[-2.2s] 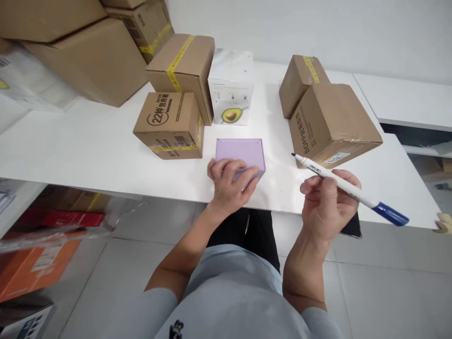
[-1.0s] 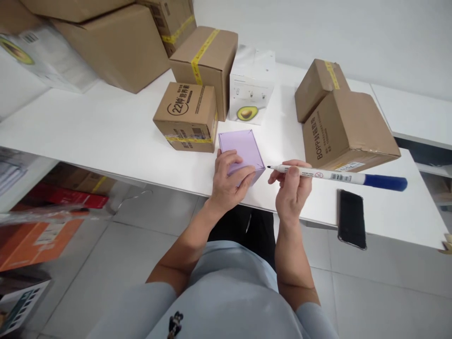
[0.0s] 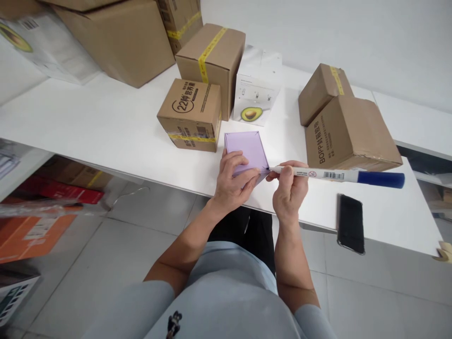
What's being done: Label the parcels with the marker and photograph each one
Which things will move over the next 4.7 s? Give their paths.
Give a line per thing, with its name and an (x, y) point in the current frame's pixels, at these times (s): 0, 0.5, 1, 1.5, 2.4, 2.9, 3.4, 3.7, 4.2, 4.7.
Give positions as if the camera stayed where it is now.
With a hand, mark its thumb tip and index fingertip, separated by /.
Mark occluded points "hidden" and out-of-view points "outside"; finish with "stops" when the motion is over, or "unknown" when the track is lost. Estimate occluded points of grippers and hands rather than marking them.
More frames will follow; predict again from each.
white marker with blue cap: hidden hidden (294, 172) (305, 179) stops
black smartphone: (350, 223) (350, 223) (350, 223) (352, 214) (305, 216) (302, 211) (301, 206) (297, 203) (293, 197) (341, 216)
left hand: (255, 174)/(257, 173) (256, 174)/(258, 173) (255, 174)/(257, 172) (255, 174)/(257, 172) (256, 174)/(258, 172) (257, 177)/(258, 172) (257, 180)/(256, 171) (258, 181)/(255, 172) (256, 176)/(256, 171) (263, 180)/(259, 172)
right hand: (286, 166)/(279, 169) (292, 165)/(283, 169) (285, 177)/(287, 187) (332, 202)/(362, 211) (289, 214)/(317, 197) (261, 201)/(320, 173) (257, 197)/(314, 170) (255, 196)/(312, 169) (261, 196)/(313, 173) (323, 211)/(359, 206)

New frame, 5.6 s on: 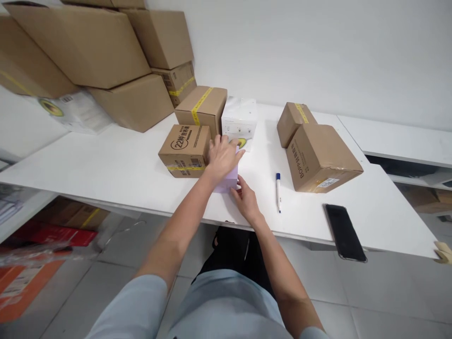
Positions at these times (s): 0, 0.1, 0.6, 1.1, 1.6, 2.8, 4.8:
small lavender box: (227, 173) (225, 158) (215, 155) stops
white marker with blue cap: (278, 192) (278, 192) (281, 184) (375, 215) (316, 201) (295, 195) (333, 203)
brown BOPP carton with clear tape: (323, 158) (323, 158) (323, 158) (324, 154) (287, 163) (261, 169) (281, 177)
left hand: (242, 151)/(239, 146) (242, 160)/(240, 153) (276, 169)/(277, 156) (312, 170)/(318, 157) (269, 181)/(273, 171) (242, 195)/(247, 189) (245, 184)/(240, 170)
right hand: (231, 189)/(236, 174) (232, 184)/(232, 173) (273, 193)/(277, 186) (343, 208)/(346, 204) (298, 195)/(303, 185) (291, 189)/(290, 193) (327, 188)/(330, 186)

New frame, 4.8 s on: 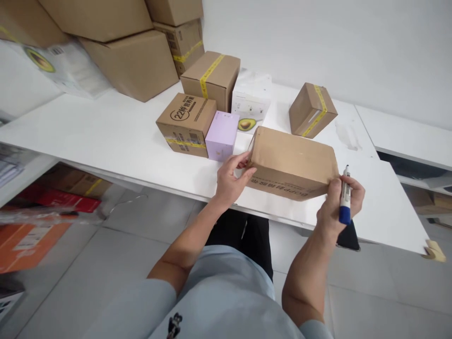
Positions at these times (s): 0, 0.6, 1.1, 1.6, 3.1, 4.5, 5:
white marker with blue cap: (345, 194) (335, 164) (312, 158) (362, 207) (392, 182) (309, 175) (307, 178)
black smartphone: (349, 235) (349, 235) (349, 235) (349, 235) (349, 235) (349, 235) (346, 216)
brown BOPP carton with clear tape: (292, 164) (283, 162) (272, 153) (275, 151) stops
left hand: (253, 167)/(249, 151) (270, 193)/(277, 181) (274, 184)/(281, 179) (276, 181)/(288, 172) (284, 180)/(288, 179) stops
right hand: (338, 179)/(341, 178) (332, 152)/(327, 152) (303, 147)/(301, 145) (321, 194)/(313, 184) (319, 182)/(310, 182) (297, 182)/(304, 185) (326, 216)/(348, 225)

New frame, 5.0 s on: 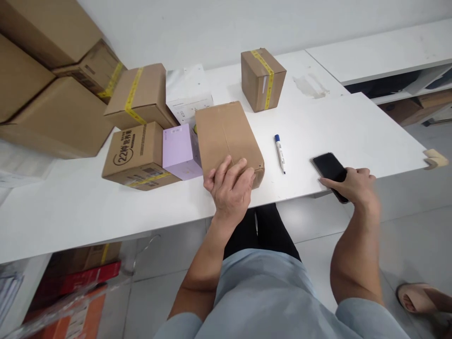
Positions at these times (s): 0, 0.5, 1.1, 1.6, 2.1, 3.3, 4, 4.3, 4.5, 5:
black smartphone: (333, 175) (309, 184) (276, 178) (271, 183) (267, 174) (303, 158) (323, 163) (319, 160) (335, 167) (335, 167)
brown BOPP carton with clear tape: (229, 144) (229, 145) (228, 142) (228, 142) (227, 142) (230, 145) (208, 138) (198, 132) stops
small brown carton with yellow tape: (263, 79) (263, 79) (263, 79) (263, 79) (263, 79) (263, 79) (263, 79) (263, 79) (263, 79) (252, 85)
left hand: (251, 173)/(254, 171) (253, 167)/(254, 166) (250, 169)/(255, 161) (250, 169)/(250, 158) (247, 169)/(251, 161) (251, 165)/(254, 165) (237, 156)/(231, 153) (224, 147)/(217, 143) (232, 166)/(234, 162) (248, 180)/(251, 176)
right hand: (320, 178)/(344, 176) (294, 194)/(316, 179) (261, 191)/(290, 168) (254, 196)/(286, 172) (250, 188)/(282, 166) (286, 170)/(314, 155) (313, 162)/(333, 164) (304, 144)/(330, 131) (269, 111)/(295, 80) (249, 90)/(268, 71)

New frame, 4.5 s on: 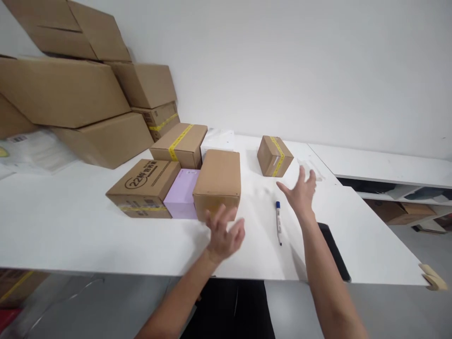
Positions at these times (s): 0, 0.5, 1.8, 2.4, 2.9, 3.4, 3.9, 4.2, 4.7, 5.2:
white marker with blue cap: (278, 222) (278, 222) (298, 225) (326, 249) (327, 252) (331, 241) (336, 229) (332, 245) (395, 280) (324, 229)
small brown carton with yellow tape: (275, 156) (269, 158) (267, 204) (282, 235) (283, 251) (293, 267) (294, 225) (292, 225) (295, 275) (269, 247)
left hand: (239, 222)/(242, 220) (247, 241)/(252, 237) (281, 239)/(261, 214) (260, 285)/(232, 230) (270, 309)/(260, 241) (263, 255)/(259, 225) (268, 223)/(272, 204) (265, 239)/(267, 209) (284, 239)/(277, 203) (269, 227)/(272, 212)
right hand: (279, 182)/(302, 168) (266, 162)/(283, 154) (297, 235)/(298, 226) (315, 244)/(310, 239) (313, 248)/(308, 253) unknown

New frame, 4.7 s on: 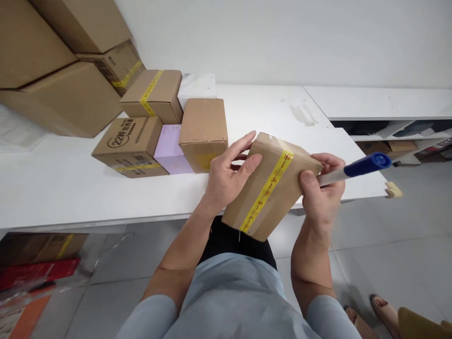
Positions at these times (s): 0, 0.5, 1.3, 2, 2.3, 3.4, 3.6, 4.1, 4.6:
white marker with blue cap: (346, 172) (303, 160) (302, 182) (292, 208) (300, 203) (339, 188) (335, 185) stops
small brown carton with yellow tape: (270, 187) (255, 182) (260, 164) (262, 162) (260, 163) (257, 160) stops
left hand: (259, 159)/(255, 132) (253, 164)/(256, 152) (250, 196)/(253, 186) (253, 193)/(256, 191) (261, 193)/(264, 187) (262, 187)/(266, 185) stops
right hand: (304, 169)/(312, 157) (285, 157)/(286, 160) (283, 186)/(284, 178) (276, 194)/(273, 191) (276, 193)/(275, 187) (306, 179)/(305, 181) (296, 178)/(291, 180) (286, 182)/(283, 181) (285, 183)/(282, 182)

